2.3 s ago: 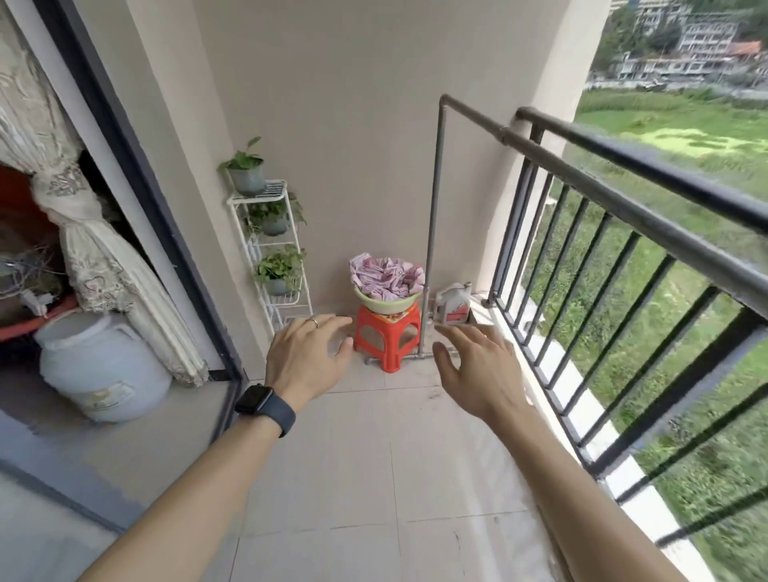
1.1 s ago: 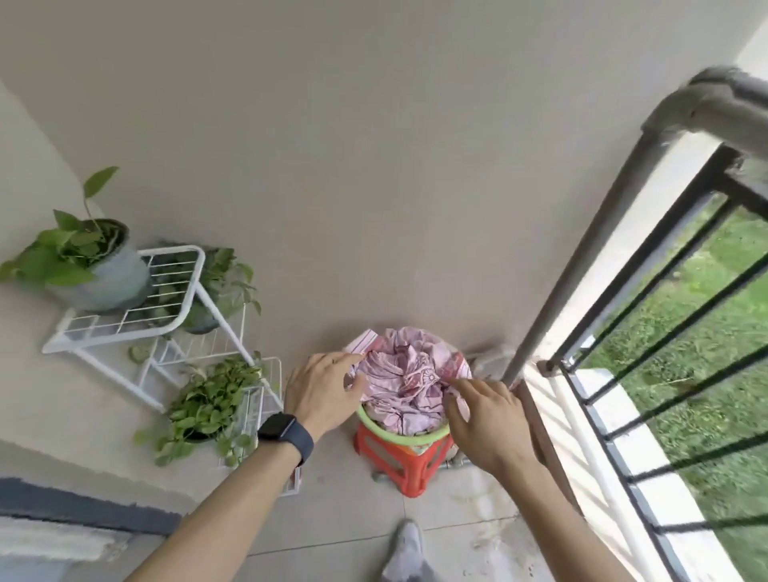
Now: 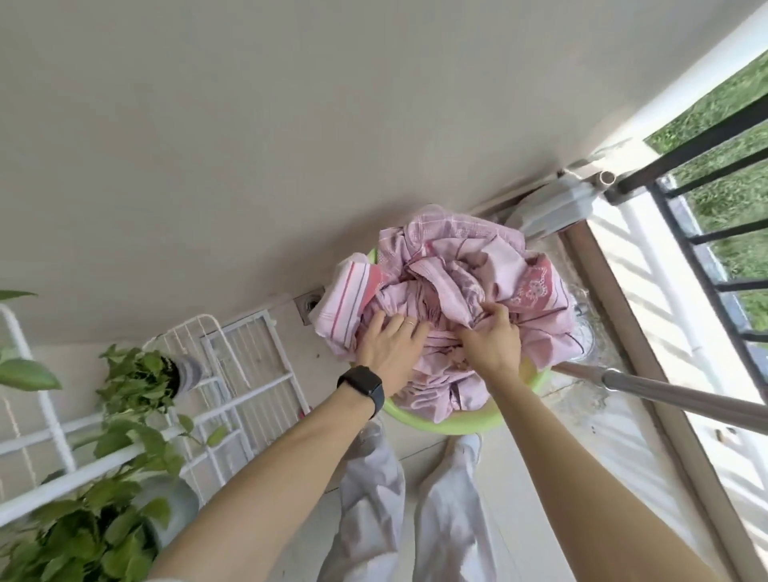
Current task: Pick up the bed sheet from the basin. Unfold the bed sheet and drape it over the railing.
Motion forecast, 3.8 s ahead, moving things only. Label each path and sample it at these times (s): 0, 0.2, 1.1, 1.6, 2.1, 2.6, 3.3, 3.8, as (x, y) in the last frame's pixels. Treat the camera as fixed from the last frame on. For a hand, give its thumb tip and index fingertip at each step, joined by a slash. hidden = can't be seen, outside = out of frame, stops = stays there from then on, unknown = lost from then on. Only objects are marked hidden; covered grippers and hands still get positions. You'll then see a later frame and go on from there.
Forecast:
pink floral bed sheet: (444, 306) (446, 323) hidden hidden hidden hidden hidden hidden
left hand: (404, 366)/(416, 331) (413, 378)/(426, 331) unknown
right hand: (459, 329)/(482, 307) (480, 341)/(501, 314) unknown

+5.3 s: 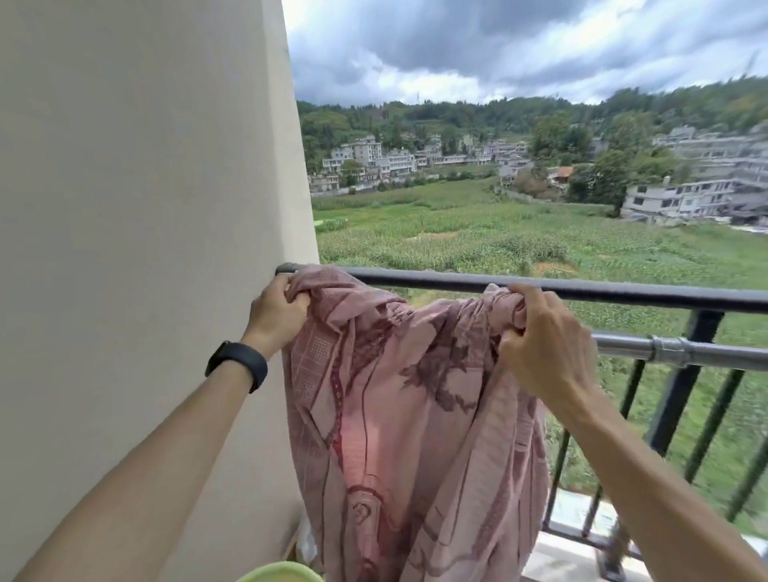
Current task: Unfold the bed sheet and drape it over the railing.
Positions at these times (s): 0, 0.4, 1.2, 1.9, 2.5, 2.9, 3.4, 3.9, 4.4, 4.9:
pink floral bed sheet: (414, 432) (428, 471) (444, 428) (451, 463) (447, 478) (455, 485) (440, 454) (457, 449) (446, 444) (439, 435)
left hand: (303, 290)/(305, 282) (318, 304)/(315, 292) (281, 287)/(285, 290) (306, 308)/(303, 305) (314, 325)/(310, 334) (359, 340)/(362, 320) (317, 283)/(314, 292) (310, 309)/(311, 307) (305, 303)/(308, 306) (309, 318)/(304, 320)
right hand: (517, 328)/(514, 287) (608, 314)/(625, 298) (483, 302)/(505, 318) (466, 316)/(494, 332) (417, 336)/(435, 341) (432, 335)/(440, 350) (401, 321)/(418, 330) (362, 331)/(376, 322) (395, 334)/(411, 325) (387, 340)/(392, 320)

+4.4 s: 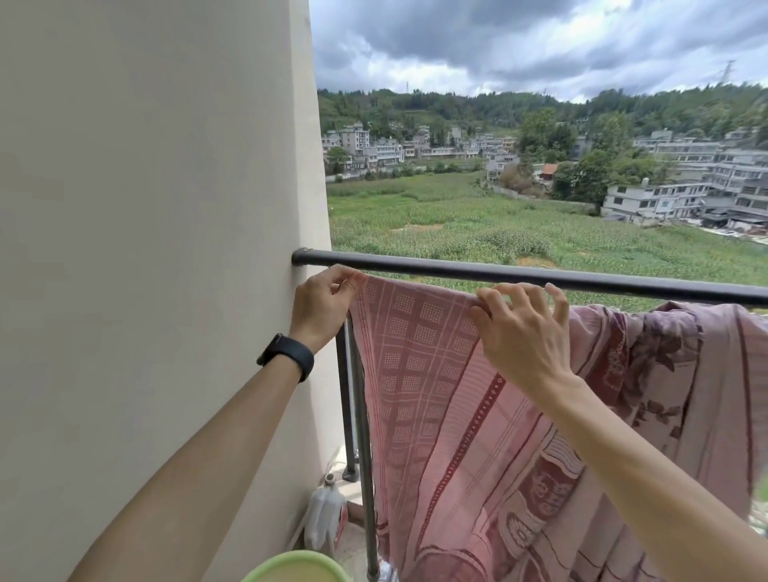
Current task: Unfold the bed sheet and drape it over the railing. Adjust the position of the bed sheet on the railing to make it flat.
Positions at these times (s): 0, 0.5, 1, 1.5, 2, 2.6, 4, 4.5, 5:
pink floral bed sheet: (558, 438) (539, 428) (495, 434) (517, 465) (537, 505) (477, 510) (435, 495) (429, 459) (385, 431)
left hand: (362, 274)/(364, 279) (361, 294)/(350, 298) (402, 313)/(397, 291) (463, 336)/(445, 342) (462, 332)/(447, 332) (377, 326)/(368, 338) (480, 367)/(469, 342) (416, 347)/(409, 307) (289, 372)/(250, 347)
right hand: (477, 310)/(488, 300) (461, 318)/(462, 296) (577, 359)/(631, 333) (678, 343)/(699, 325) (747, 371)/(762, 353) (751, 372)/outside (702, 398)/(725, 379) (679, 372)/(724, 335) (374, 390)/(407, 368)

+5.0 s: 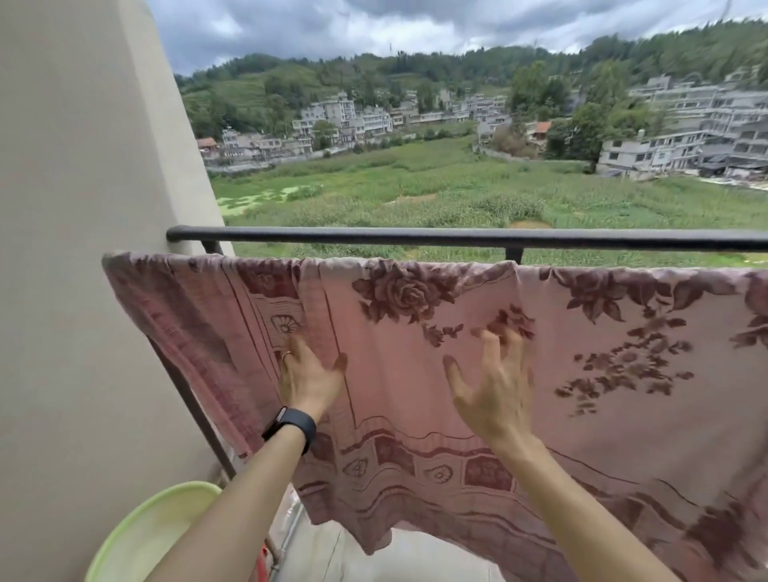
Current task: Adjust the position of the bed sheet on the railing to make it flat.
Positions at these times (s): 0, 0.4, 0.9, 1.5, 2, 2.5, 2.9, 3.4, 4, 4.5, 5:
pink floral bed sheet: (462, 402) (407, 395) (387, 403) (366, 399) (255, 345) (203, 339) (205, 325) (221, 326) (237, 331) (197, 317) (227, 321)
left hand: (344, 352)/(297, 329) (317, 361)/(309, 369) (311, 408)/(301, 414) (218, 374)/(210, 367) (143, 294)/(144, 289) (128, 273)/(143, 272) (133, 273)/(151, 277) (158, 264)/(169, 252) (185, 243)/(178, 241) (121, 195)/(117, 208) (144, 260)/(155, 262)
right hand: (445, 360)/(475, 335) (430, 345)/(435, 352) (432, 423)/(435, 427) (267, 371)/(281, 360) (165, 291)/(180, 265) (125, 282)/(154, 268) (153, 266)/(156, 263) (199, 248)/(192, 249) (191, 240)/(195, 241) (162, 219)/(164, 218) (158, 246)/(165, 246)

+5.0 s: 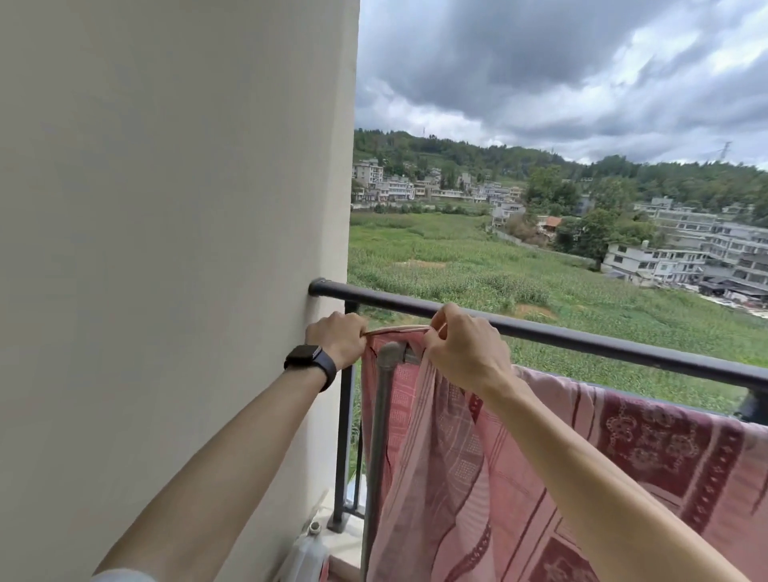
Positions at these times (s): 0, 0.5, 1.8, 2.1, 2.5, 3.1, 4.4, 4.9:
pink floral bed sheet: (576, 480) (596, 502) outside outside outside outside outside outside
left hand: (360, 333)/(365, 336) (354, 364)/(362, 350) (504, 381)/(501, 376) (574, 402)/(559, 361) (670, 444)/(630, 423) outside outside outside
right hand: (427, 327)/(432, 327) (418, 392)/(421, 379) (762, 444)/(746, 412) outside outside outside outside outside

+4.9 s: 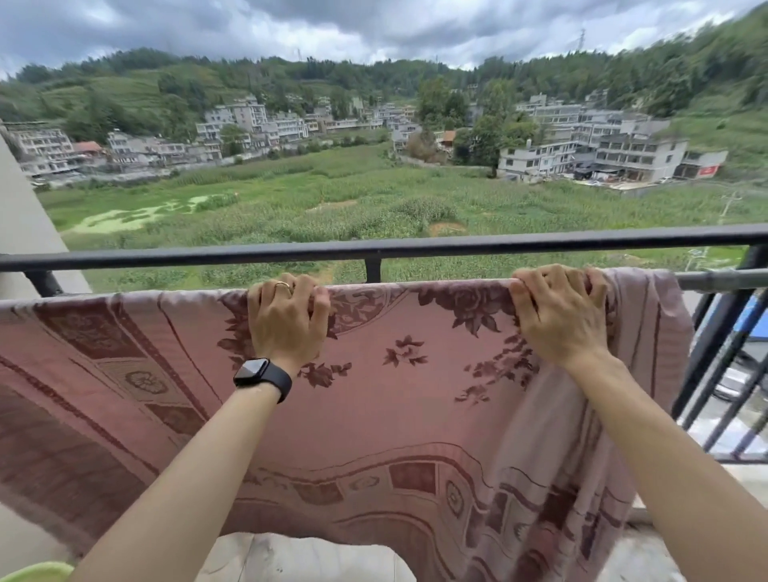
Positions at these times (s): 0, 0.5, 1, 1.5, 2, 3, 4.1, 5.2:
pink floral bed sheet: (360, 414) (290, 438) (254, 475) (99, 475) (51, 444) outside outside outside
left hand: (314, 290)/(307, 298) (386, 309)/(375, 308) (245, 322)/(247, 326) (263, 333)/(261, 321) (132, 318)/(137, 308) (92, 254)/(106, 257) (43, 306)/(57, 289) outside/(1, 312)
right hand: (517, 282)/(518, 285) (479, 297)/(484, 300) (462, 318)/(471, 309) (326, 344)/(374, 328) (328, 294)/(341, 301) (156, 253)/(165, 255) (117, 298)/(124, 310) (79, 329)/(90, 341)

